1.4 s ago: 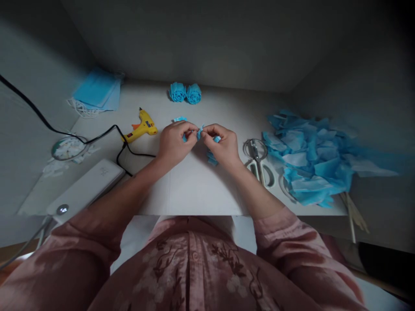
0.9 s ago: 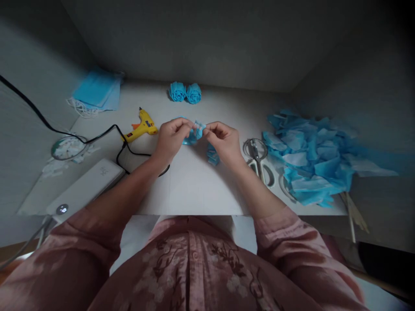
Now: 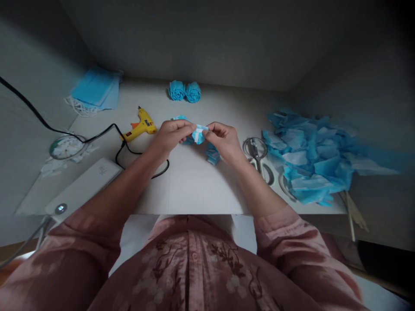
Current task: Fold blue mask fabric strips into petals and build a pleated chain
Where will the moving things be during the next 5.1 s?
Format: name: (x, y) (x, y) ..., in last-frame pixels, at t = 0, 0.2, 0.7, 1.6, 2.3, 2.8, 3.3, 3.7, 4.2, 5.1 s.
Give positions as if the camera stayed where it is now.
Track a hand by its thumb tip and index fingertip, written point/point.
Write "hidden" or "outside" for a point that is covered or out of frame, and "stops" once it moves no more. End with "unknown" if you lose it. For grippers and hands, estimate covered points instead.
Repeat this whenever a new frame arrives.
left hand: (196, 127)/(192, 135) (194, 131)/(191, 133) (192, 129)/(190, 132) (195, 130)/(198, 133) (195, 131)/(197, 134) (189, 120)/(188, 116) (196, 130)/(190, 137) (193, 128)/(186, 135) (192, 122)/(189, 128) (194, 132)/(198, 136)

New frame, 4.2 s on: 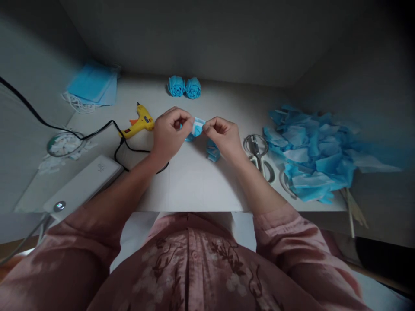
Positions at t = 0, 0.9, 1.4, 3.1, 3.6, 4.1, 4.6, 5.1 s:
folded blue fabric petal: (198, 128) (200, 131) (200, 131) (202, 124) (203, 124) (201, 126) (196, 132) (196, 113)
white tape backing strip: hidden hidden hidden hidden hidden hidden (193, 136) (196, 125)
left hand: (192, 118)/(189, 124) (194, 129)/(198, 133) (196, 128)/(197, 133) unknown

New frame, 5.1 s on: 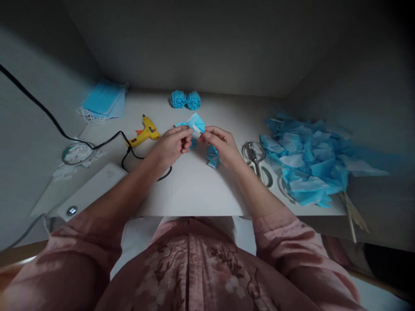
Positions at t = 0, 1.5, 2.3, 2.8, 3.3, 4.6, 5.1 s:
folded blue fabric petal: (196, 124) (201, 136) (200, 126) stops
white tape backing strip: (196, 135) hidden (187, 131) hidden hidden (176, 167) hidden
left hand: (196, 131)/(187, 135) (192, 142)/(193, 143) (178, 132)/(180, 135) unknown
right hand: (202, 133)/(200, 135) (199, 142)/(200, 146) (206, 134)/(207, 138) (204, 132)/(206, 137) (204, 134)/(205, 138) (207, 129)/(208, 133) (207, 128)/(208, 133)

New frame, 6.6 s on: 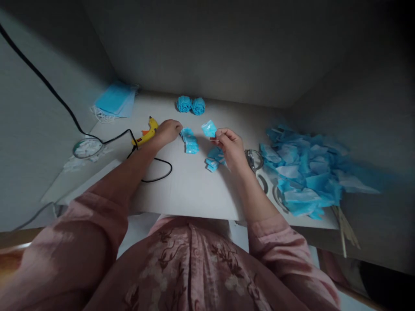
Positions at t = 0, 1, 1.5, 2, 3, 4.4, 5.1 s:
folded blue fabric petal: (209, 130) (210, 128) (204, 137) (195, 147) (197, 146) (197, 147) (198, 151)
pleated chain of blue petals: (189, 140) (207, 148) (190, 126) (190, 126) (192, 135) (195, 134) (200, 134)
left hand: (181, 129)/(180, 134) (205, 159)/(202, 163) (193, 139)/(194, 144) (195, 138)/(189, 146) (197, 144)/(191, 150) (195, 143)/(191, 150) (198, 145)/(199, 141)
right hand: (215, 132)/(216, 135) (215, 132)/(216, 137) (212, 136)/(212, 139) (204, 146)/(203, 149) (205, 146)/(204, 150) (200, 143)/(201, 127) (200, 141)/(207, 121)

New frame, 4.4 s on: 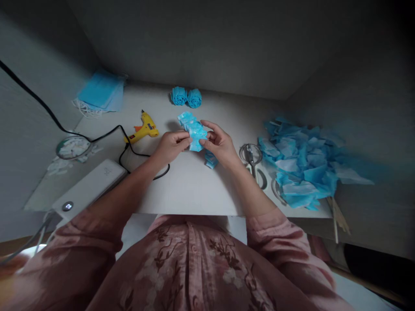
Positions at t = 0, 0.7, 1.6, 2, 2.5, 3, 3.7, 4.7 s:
folded blue fabric petal: (196, 144) (198, 149) (194, 146) (197, 145) (195, 144) (196, 129) (191, 131) (191, 131)
pleated chain of blue petals: (193, 130) (199, 130) (195, 128) (197, 125) (196, 126) (194, 116) (192, 121) (192, 121)
left hand: (193, 139)/(189, 147) (196, 141)/(197, 137) (193, 138)/(194, 132) (193, 140)/(196, 130) (191, 139)/(194, 127) (182, 131)/(183, 121) (185, 135)/(190, 128) (189, 141)/(195, 141)
right hand: (199, 139)/(199, 121) (199, 137)/(205, 115) (199, 140)/(203, 116) (200, 136)/(201, 119) (202, 137)/(203, 118) (199, 123)/(199, 115) (234, 136)/(229, 134) (213, 158)/(207, 154)

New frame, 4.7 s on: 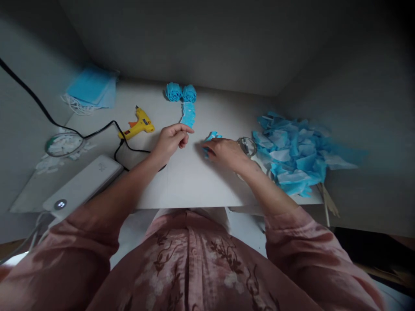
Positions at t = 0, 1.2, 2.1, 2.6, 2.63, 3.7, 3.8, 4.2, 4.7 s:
folded blue fabric petal: (207, 150) (197, 134) (193, 131) (194, 129) (194, 129) stops
left hand: (186, 134)/(193, 134) (193, 134)/(194, 123) (194, 134)/(187, 141) (191, 130)/(186, 137) (190, 128)/(186, 135) (191, 137)/(191, 137) stops
right hand: (210, 151)/(204, 148) (197, 133)/(201, 139) (200, 128)/(198, 138) (198, 130)/(199, 137) (198, 130)/(200, 136) (196, 135)/(197, 139) stops

